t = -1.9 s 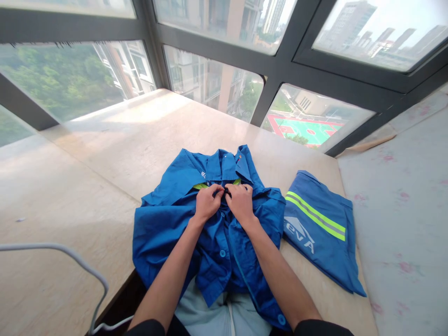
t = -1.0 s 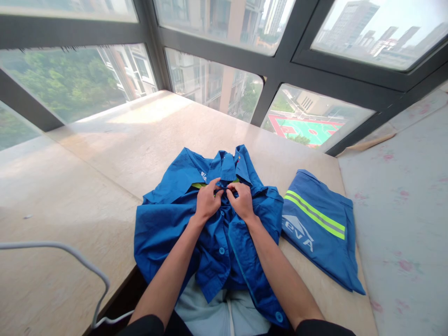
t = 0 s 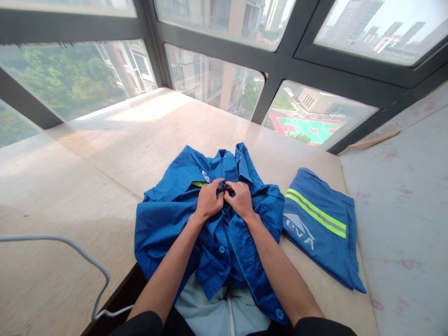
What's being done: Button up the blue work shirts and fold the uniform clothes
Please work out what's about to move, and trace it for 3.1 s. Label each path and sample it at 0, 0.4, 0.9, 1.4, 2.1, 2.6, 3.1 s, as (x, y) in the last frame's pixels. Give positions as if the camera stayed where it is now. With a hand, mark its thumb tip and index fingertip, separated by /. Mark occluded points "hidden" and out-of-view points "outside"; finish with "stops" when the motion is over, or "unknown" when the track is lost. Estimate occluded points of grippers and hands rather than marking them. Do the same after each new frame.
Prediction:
left hand: (221, 193)/(224, 181) (220, 192)/(224, 181) (228, 195)/(226, 185) (226, 193)/(229, 191) (213, 187)/(215, 195) (219, 197)/(208, 184) (185, 172)/(184, 173)
right hand: (227, 191)/(222, 184) (232, 190)/(225, 185) (235, 191)/(233, 187) (234, 194)/(231, 186) (240, 182)/(241, 177) (258, 180)/(258, 179) (243, 188)/(242, 184)

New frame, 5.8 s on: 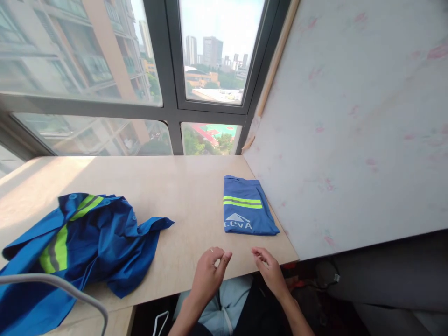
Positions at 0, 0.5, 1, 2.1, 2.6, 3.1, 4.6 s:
light blue work shirt with thin reflective stripe: (246, 207) (245, 206) (261, 210) (222, 218) (226, 215) (209, 169) (214, 203)
right hand: (255, 255)/(250, 249) (270, 226)/(269, 225) (250, 225)/(241, 217) (255, 219)/(256, 206) (257, 192)/(255, 195) (283, 187)/(284, 187) (229, 209)/(231, 200)

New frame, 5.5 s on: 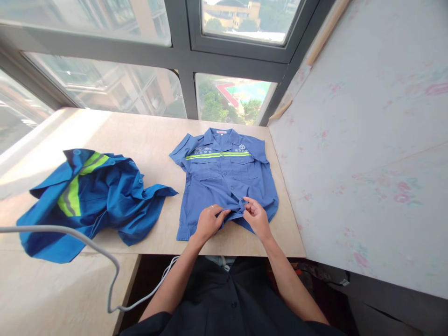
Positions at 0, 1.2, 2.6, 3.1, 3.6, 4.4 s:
left hand: (229, 210)/(227, 217) (232, 225)/(234, 217) (233, 221)/(238, 221) (225, 219)/(229, 215) (225, 220)/(228, 218) (230, 222)/(234, 219)
right hand: (243, 211)/(243, 198) (238, 217)/(236, 210) (243, 218)/(237, 216) (235, 220)/(231, 221) (233, 221)/(232, 224) (236, 221)/(237, 223)

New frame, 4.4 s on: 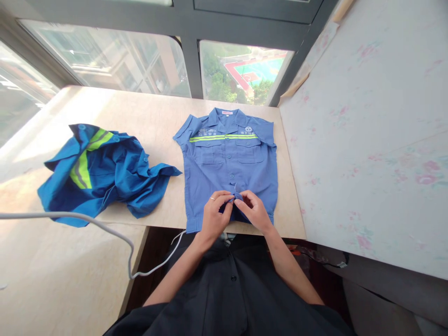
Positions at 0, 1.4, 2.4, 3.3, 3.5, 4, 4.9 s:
left hand: (230, 201)/(235, 198) (230, 201)/(234, 201) (231, 207)/(236, 207) (234, 208)/(236, 208) (233, 207)/(235, 207) stops
right hand: (236, 200)/(238, 202) (239, 203)/(236, 203) (243, 206)/(236, 203) (241, 206)/(239, 204) (242, 205)/(240, 204) (239, 203)/(237, 202) (236, 203)/(236, 205)

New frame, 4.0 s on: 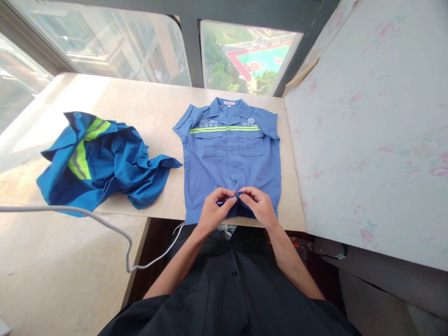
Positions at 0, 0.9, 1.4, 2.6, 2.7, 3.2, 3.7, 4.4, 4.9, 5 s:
light blue work shirt with thin reflective stripe: (230, 157) (228, 160) (229, 161) (227, 167) (227, 168) stops
left hand: (236, 199)/(235, 197) (232, 200)/(233, 199) (236, 205)/(234, 204) (215, 207)/(215, 203) (215, 206)/(217, 202) (232, 198)/(233, 188) (232, 196)/(234, 186) (232, 197)/(235, 189) stops
right hand: (240, 195)/(238, 194) (238, 196)/(237, 197) (239, 201)/(238, 201) (263, 195)/(266, 188) (263, 196)/(264, 185) (234, 193)/(232, 186) (239, 193)/(236, 194) stops

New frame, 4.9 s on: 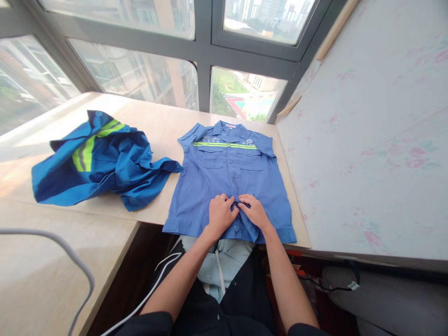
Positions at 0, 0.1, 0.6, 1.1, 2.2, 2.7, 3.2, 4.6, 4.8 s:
light blue work shirt with thin reflective stripe: (228, 177) (229, 178) (228, 179) (228, 178) (228, 179) (227, 180) (226, 186) (228, 189) (228, 190)
left hand: (235, 206)/(234, 200) (234, 204)/(234, 200) (231, 203)/(235, 202) (231, 202)/(234, 202) (230, 203)/(235, 202) (228, 206)/(235, 205) (215, 208)/(215, 215) (235, 201)/(231, 188) (232, 199)/(234, 194)
right hand: (240, 203)/(236, 202) (240, 203)/(236, 203) (235, 202)/(236, 204) (235, 203)/(236, 203) (235, 203)/(235, 204) (245, 193)/(240, 192) (257, 199)/(253, 198) (237, 196)/(235, 193) (238, 197)/(237, 194)

